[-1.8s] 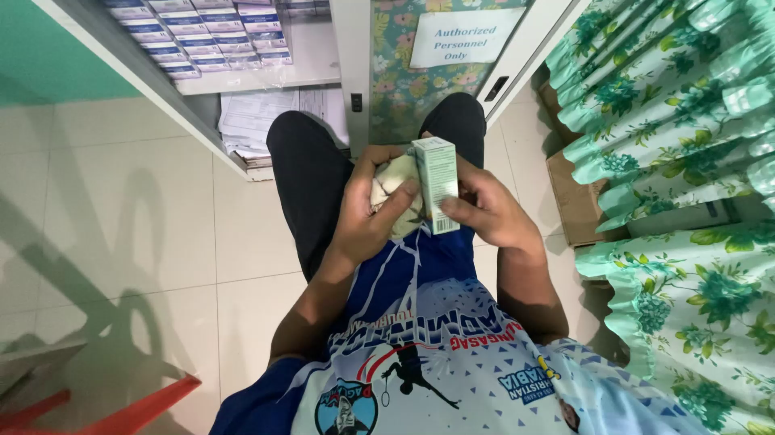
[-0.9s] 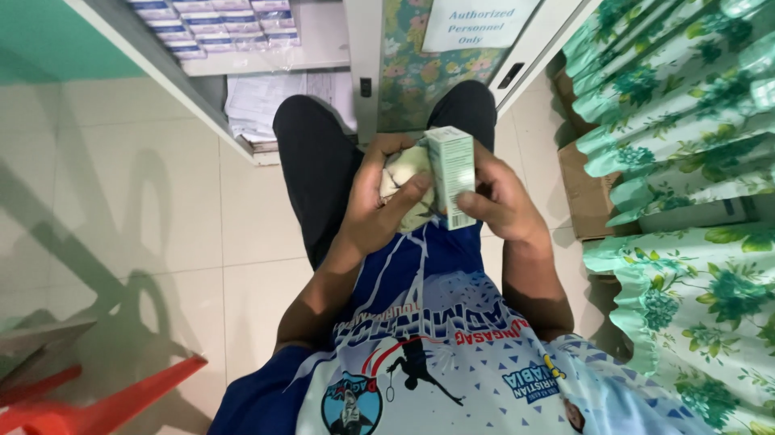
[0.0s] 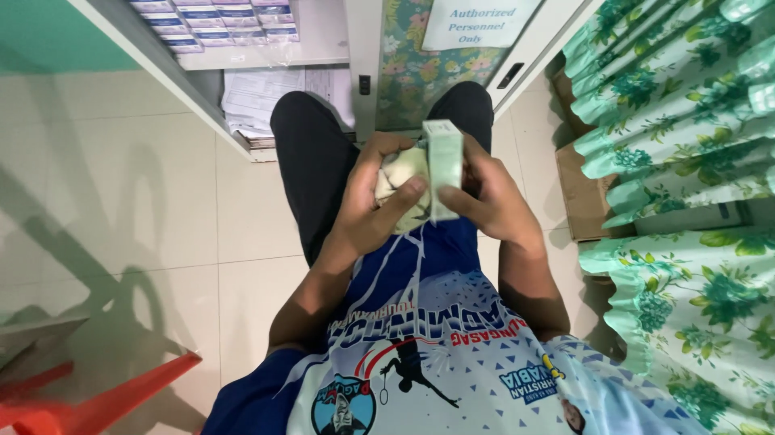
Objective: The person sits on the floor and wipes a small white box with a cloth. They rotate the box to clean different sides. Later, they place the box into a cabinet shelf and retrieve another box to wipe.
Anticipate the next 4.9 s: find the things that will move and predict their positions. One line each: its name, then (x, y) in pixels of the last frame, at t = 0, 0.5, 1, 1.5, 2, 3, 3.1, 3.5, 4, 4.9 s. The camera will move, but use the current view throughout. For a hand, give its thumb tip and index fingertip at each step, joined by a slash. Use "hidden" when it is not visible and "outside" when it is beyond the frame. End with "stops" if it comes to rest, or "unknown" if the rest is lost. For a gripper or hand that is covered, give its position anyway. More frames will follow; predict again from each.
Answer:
white and green Cefalexin box: (444, 168) (436, 172) (428, 163) (443, 153) (454, 140) (467, 144) (463, 159) (447, 143) (436, 172) (441, 159)
left hand: (425, 187)/(414, 149) (419, 179)/(408, 147) (414, 179)/(401, 145) (426, 185)/(416, 157) (425, 181)/(418, 148) (435, 176)/(425, 148) (430, 173)/(424, 146) (420, 174)/(407, 145) (414, 172)/(405, 142) (422, 171)/(413, 142)
right hand: (440, 191)/(435, 134) (423, 202)/(425, 143) (419, 192)/(421, 136) (434, 171)/(441, 136) (436, 178)/(456, 136) (447, 175)/(466, 135) (445, 192)/(460, 144) (431, 187)/(448, 140) (422, 214)/(434, 159) (424, 200)/(444, 138)

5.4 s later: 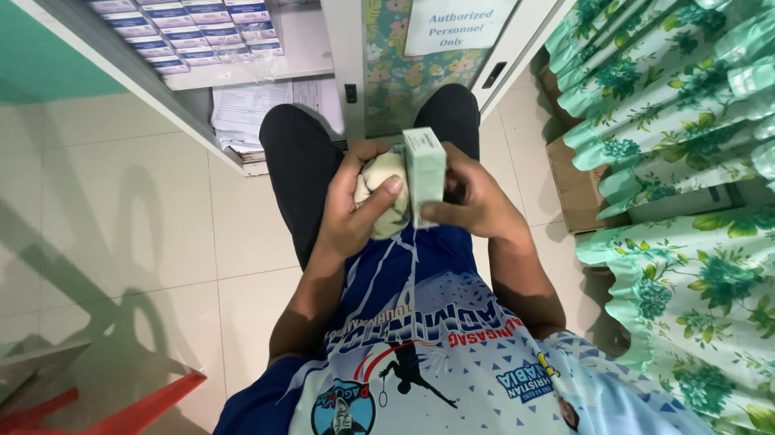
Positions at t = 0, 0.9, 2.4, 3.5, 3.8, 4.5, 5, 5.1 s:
white and green Cefalexin box: (425, 175) (416, 152) (404, 173) (426, 176) (429, 177) (429, 166) (423, 194) (425, 176)
bunched pale yellow cloth: (383, 192) (382, 195) (368, 177) (390, 190) (381, 185) (378, 188) (373, 188) (382, 196)
left hand: (398, 181)/(393, 150) (397, 183)/(386, 153) (381, 162)/(365, 131) (413, 187)/(393, 153) (414, 183)/(395, 145) (401, 183)/(392, 161) (388, 178)/(375, 157) (409, 188)/(392, 169)
right hand: (408, 217)/(411, 171) (402, 196)/(414, 143) (394, 222)/(398, 121) (441, 162)/(426, 153) (412, 185)/(414, 150) (404, 169)/(422, 142) (407, 209)/(414, 170) (414, 181)/(420, 148)

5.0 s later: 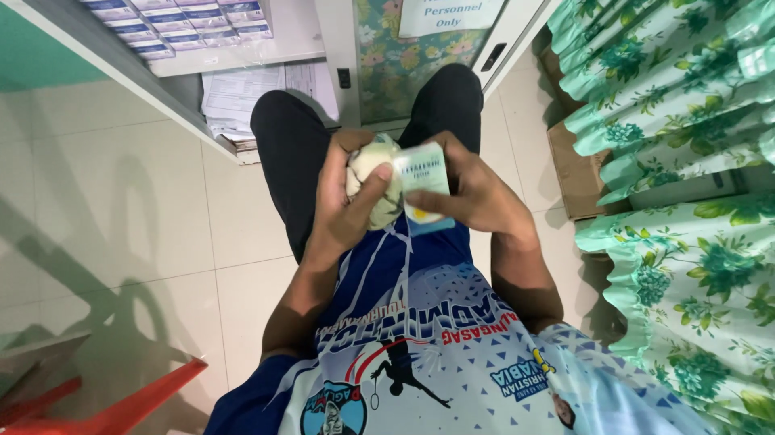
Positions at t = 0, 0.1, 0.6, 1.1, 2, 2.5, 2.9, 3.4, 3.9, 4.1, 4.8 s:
white and green Cefalexin box: (425, 185) (427, 167) (427, 181) (423, 176) (409, 165) (432, 140) (419, 165) (425, 169) (454, 129) (455, 127) (416, 145)
bunched pale yellow cloth: (373, 180) (382, 188) (376, 180) (372, 179) (370, 171) (399, 192) (377, 176) (376, 174) (406, 207) (404, 202) (389, 180)
left hand: (388, 169)/(375, 147) (410, 179)/(393, 160) (391, 171)/(378, 140) (390, 169)/(378, 138) (384, 157)/(370, 132) (423, 186)/(409, 158) (395, 164)/(378, 143) (393, 164)/(381, 141) (426, 200)/(427, 177) (425, 192)/(424, 167) (407, 170)/(392, 150)
right hand: (408, 200)/(415, 160) (415, 172)/(422, 137) (412, 195)/(419, 152) (406, 195)/(409, 143) (409, 179)/(397, 123) (423, 154)/(437, 124) (408, 175)/(415, 133) (411, 187)/(415, 149) (448, 122)/(459, 109) (445, 124)/(462, 107) (414, 156)/(417, 100)

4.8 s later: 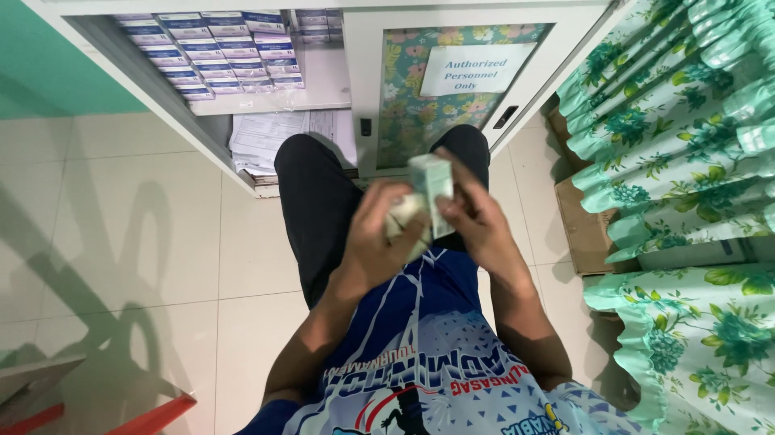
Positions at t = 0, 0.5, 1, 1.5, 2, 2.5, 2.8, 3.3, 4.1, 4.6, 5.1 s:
white and green Cefalexin box: (434, 193) (426, 212) (469, 177) (448, 181) (426, 204) (441, 201) (433, 228) (439, 214) (429, 225) (432, 223) (431, 210)
bunched pale yellow cloth: (407, 224) (391, 216) (400, 224) (396, 221) (390, 221) (410, 238) (394, 222) (404, 232) (390, 223) (395, 226) (397, 233)
left hand: (424, 215)/(412, 196) (402, 202)/(390, 191) (411, 210)/(403, 195) (411, 206)/(403, 191) (406, 204)/(397, 187) (428, 229)/(422, 202) (408, 210)/(399, 181) (423, 225)/(414, 196) (405, 212)/(398, 189) (408, 217)/(398, 191) (414, 222)/(410, 205)
right hand: (432, 203)/(437, 153) (416, 234)/(421, 170) (496, 173)/(478, 144) (481, 183)/(461, 152) (415, 231)/(418, 183) (444, 200)/(433, 177) (430, 240)/(419, 210) (435, 216)/(421, 194) (424, 229)/(417, 207) (424, 234)/(422, 208) (422, 218)/(423, 197)

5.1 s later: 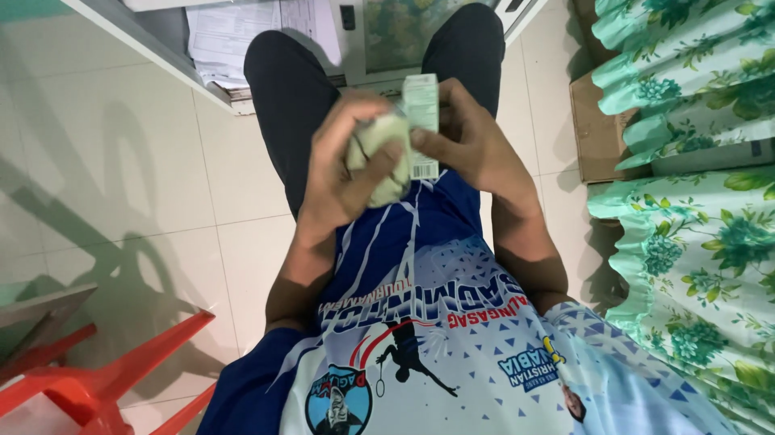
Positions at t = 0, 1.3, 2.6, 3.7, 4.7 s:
white and green Cefalexin box: (423, 126) (445, 102) (419, 134) (425, 104) (426, 115)
bunched pale yellow cloth: (380, 157) (389, 147) (363, 136) (377, 143) (373, 155)
left hand: (400, 142)/(396, 120) (409, 130)/(406, 112) (378, 117)/(371, 96) (394, 126)/(386, 107) (391, 140)/(383, 120)
right hand: (412, 136)/(413, 109) (432, 99)/(438, 74) (407, 153)/(416, 107) (424, 117)/(431, 59) (424, 113)/(425, 74)

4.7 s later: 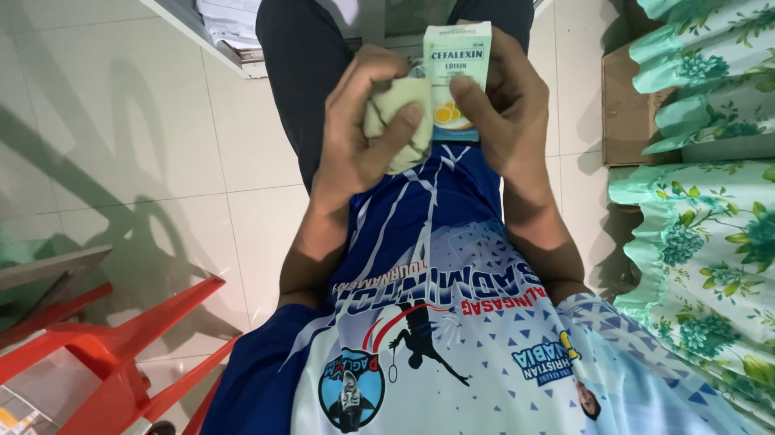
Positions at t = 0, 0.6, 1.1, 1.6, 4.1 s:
white and green Cefalexin box: (457, 80) (453, 79) (453, 84) (439, 62) hidden
bunched pale yellow cloth: (397, 122) (410, 119) (410, 114) (380, 92) hidden
left hand: (418, 106)/(411, 82) (431, 97)/(420, 82) (431, 90)/(421, 81) (394, 68)/(380, 41) outside
right hand: (455, 77)/(460, 32) (454, 104)/(471, 18) (446, 105)/(466, 15) (452, 83)/(450, 10) unknown

